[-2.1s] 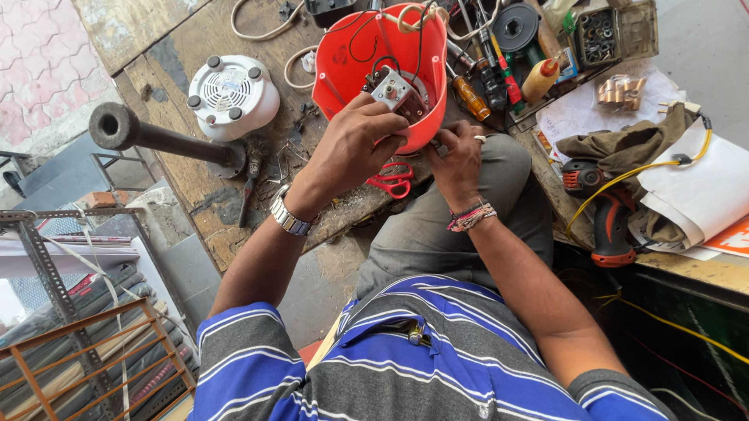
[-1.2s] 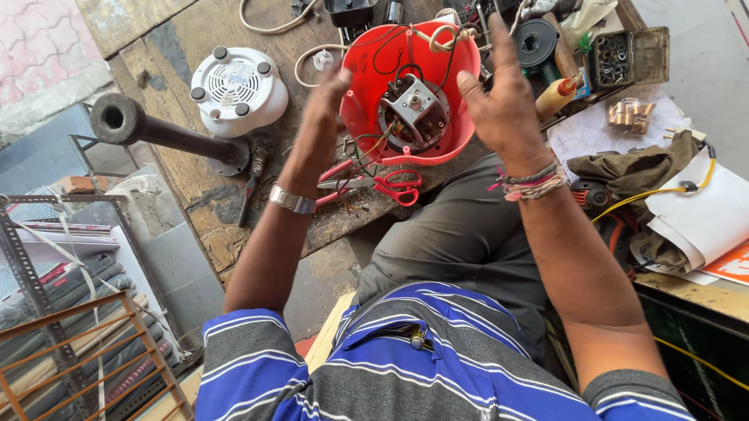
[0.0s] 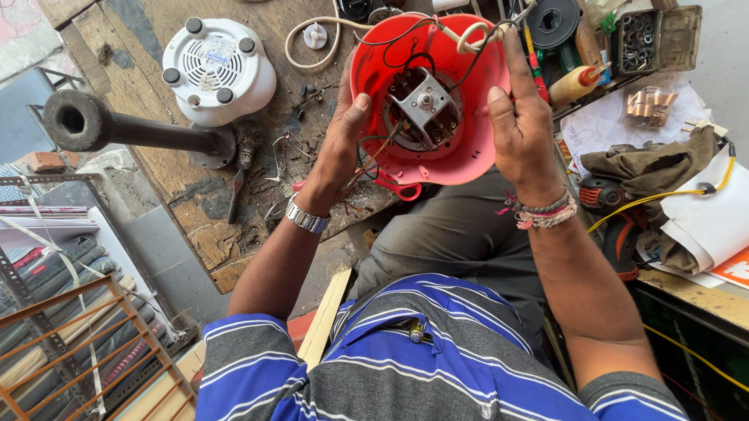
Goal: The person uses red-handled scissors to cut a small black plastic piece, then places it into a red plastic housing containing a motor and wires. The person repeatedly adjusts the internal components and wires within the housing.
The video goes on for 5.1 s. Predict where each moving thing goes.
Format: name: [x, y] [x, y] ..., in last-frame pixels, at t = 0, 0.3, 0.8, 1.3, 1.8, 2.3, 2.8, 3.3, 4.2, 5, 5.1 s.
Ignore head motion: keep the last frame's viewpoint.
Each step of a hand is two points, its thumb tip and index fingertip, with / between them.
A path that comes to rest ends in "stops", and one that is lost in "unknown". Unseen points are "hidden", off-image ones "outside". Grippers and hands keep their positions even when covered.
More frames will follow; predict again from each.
left hand: [362, 99]/[360, 52] [364, 96]/[363, 49] [368, 86]/[377, 48] [365, 68]/[391, 55] [369, 108]/[379, 62] [356, 99]/[382, 70] [356, 103]/[376, 65] [358, 107]/[380, 58] [353, 109]/[374, 54] [349, 113]/[371, 57] [347, 112]/[371, 58]
right hand: [495, 90]/[515, 32] [481, 100]/[513, 33] [482, 101]/[514, 33] [484, 91]/[514, 33] [485, 60]/outside [501, 100]/[492, 53] [442, 179]/[448, 137] [444, 160]/[449, 109] [449, 153]/[450, 138] [440, 161]/[443, 140] [439, 160]/[443, 140]

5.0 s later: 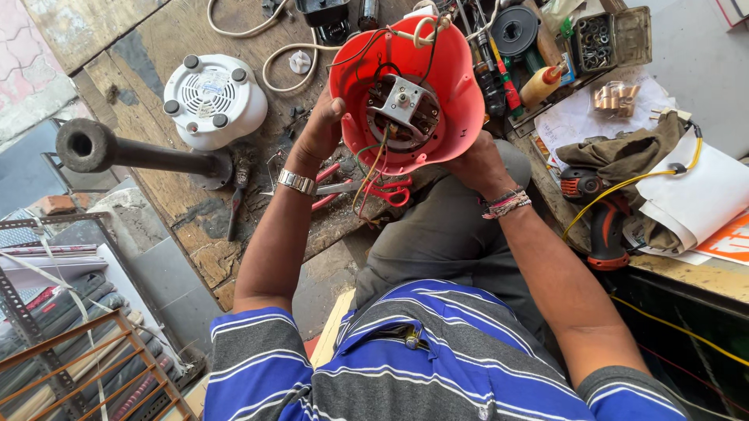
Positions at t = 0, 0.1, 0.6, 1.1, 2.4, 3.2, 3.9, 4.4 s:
left hand: [339, 106]/[358, 59] [337, 105]/[358, 61] [339, 118]/[354, 75] [340, 116]/[356, 72] [333, 108]/[364, 74] [348, 95]/[366, 65] [453, 179]/[449, 177] [455, 184]/[452, 179]
right hand: [431, 153]/[432, 132] [431, 152]/[432, 132] [433, 144]/[434, 128] [464, 139]/[456, 96] [465, 108]/[432, 93] [480, 124]/[446, 104] [436, 166]/[446, 129] [453, 161]/[449, 131]

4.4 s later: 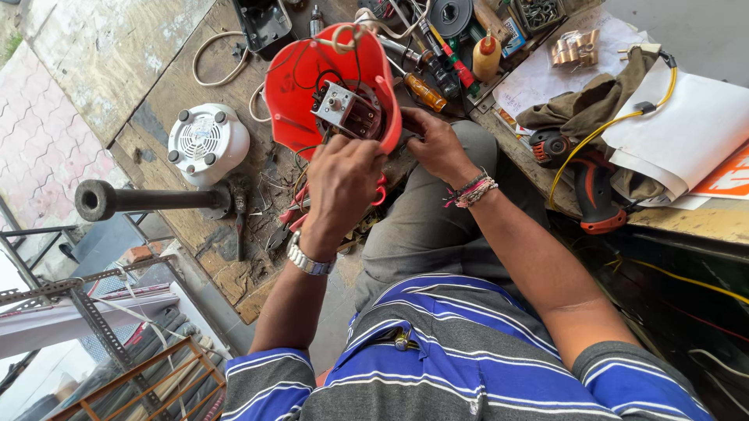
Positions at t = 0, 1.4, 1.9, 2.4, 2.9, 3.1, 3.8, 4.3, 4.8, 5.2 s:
red plastic housing with motor and wires: [334, 94] [319, 103] [322, 101] [323, 101] [322, 103] [325, 101] [334, 113] [337, 114] [335, 109] [340, 102]
left hand: [384, 157]/[378, 152] [253, 127]/[285, 92] [258, 126]/[285, 93] [260, 125]/[291, 97] [260, 124]/[293, 93] [266, 124]/[294, 92] [273, 136]/[305, 104] [279, 142]/[310, 114] [278, 139]/[305, 110] [279, 124]/[305, 95]
right hand: [410, 139]/[399, 110] [379, 114]/[378, 85] [380, 115]/[379, 85] [376, 119]/[378, 91] [373, 111]/[373, 96] [373, 113]/[370, 100] [386, 130]/[383, 103] [394, 126]/[382, 102] [391, 116]/[383, 100] [394, 113]/[386, 111]

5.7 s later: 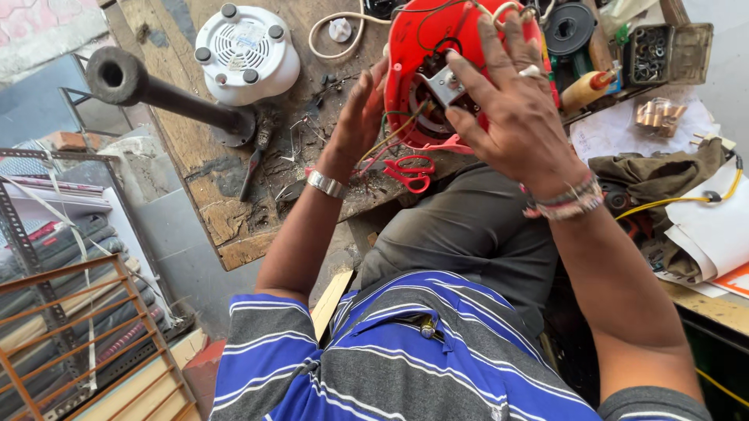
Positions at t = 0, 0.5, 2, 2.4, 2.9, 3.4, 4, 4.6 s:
red plastic housing with motor and wires: [466, 76] [449, 74] [446, 70] [445, 71] [444, 76] [445, 79] [436, 87] [433, 83]
left hand: [365, 78]/[401, 52] [381, 145]/[385, 101] [394, 122]/[362, 65] [393, 124]/[364, 66] [398, 121]/[375, 76] [364, 145]/[378, 144] [353, 93]/[336, 50] [390, 15]/[404, 17]
right hand: [452, 115]/[459, 56] [432, 121]/[420, 71] [413, 91]/[417, 56] [411, 94]/[419, 56] [444, 61]/outside [446, 69]/[463, 6] [461, 45]/outside [477, 47]/outside

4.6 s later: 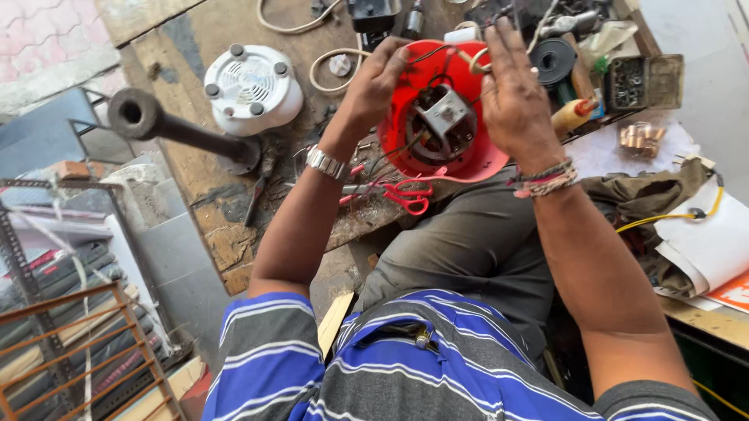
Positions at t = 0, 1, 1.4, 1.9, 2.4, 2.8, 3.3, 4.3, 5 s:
red plastic housing with motor and wires: [446, 112] [443, 114] [447, 107] [452, 108] [446, 107] [448, 108] [447, 109] [449, 113] [441, 137]
left hand: [405, 52]/[417, 53] [378, 98]/[403, 90] [389, 118]/[403, 91] [382, 101]/[401, 79] [386, 81]/[410, 79] [385, 84]/[409, 82] [384, 86]/[409, 81] [384, 88]/[414, 83] [376, 126]/[407, 102]
right hand: [488, 80]/[492, 30] [514, 120]/[486, 111] [512, 93]/[512, 66] [500, 87]/[526, 38] [447, 112]/[450, 72] [450, 121]/[456, 104] [451, 122]/[456, 108] [450, 125]/[455, 110] [509, 112]/[500, 86]

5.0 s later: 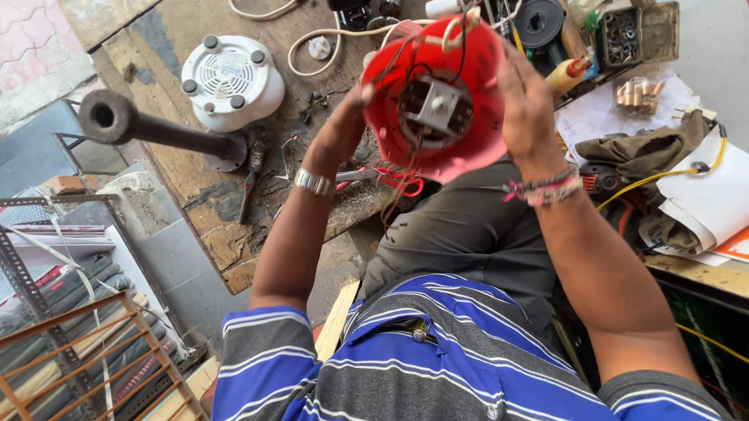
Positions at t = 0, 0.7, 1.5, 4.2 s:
red plastic housing with motor and wires: [435, 99] [433, 143] [435, 72] [412, 97]
left hand: [366, 93]/[396, 68] [367, 164]/[386, 91] [369, 43]/[380, 38] [368, 52]/[374, 46]
right hand: [505, 64]/[493, 37] [501, 125]/[470, 97] [507, 44]/[457, 58] [422, 105]/[418, 91]

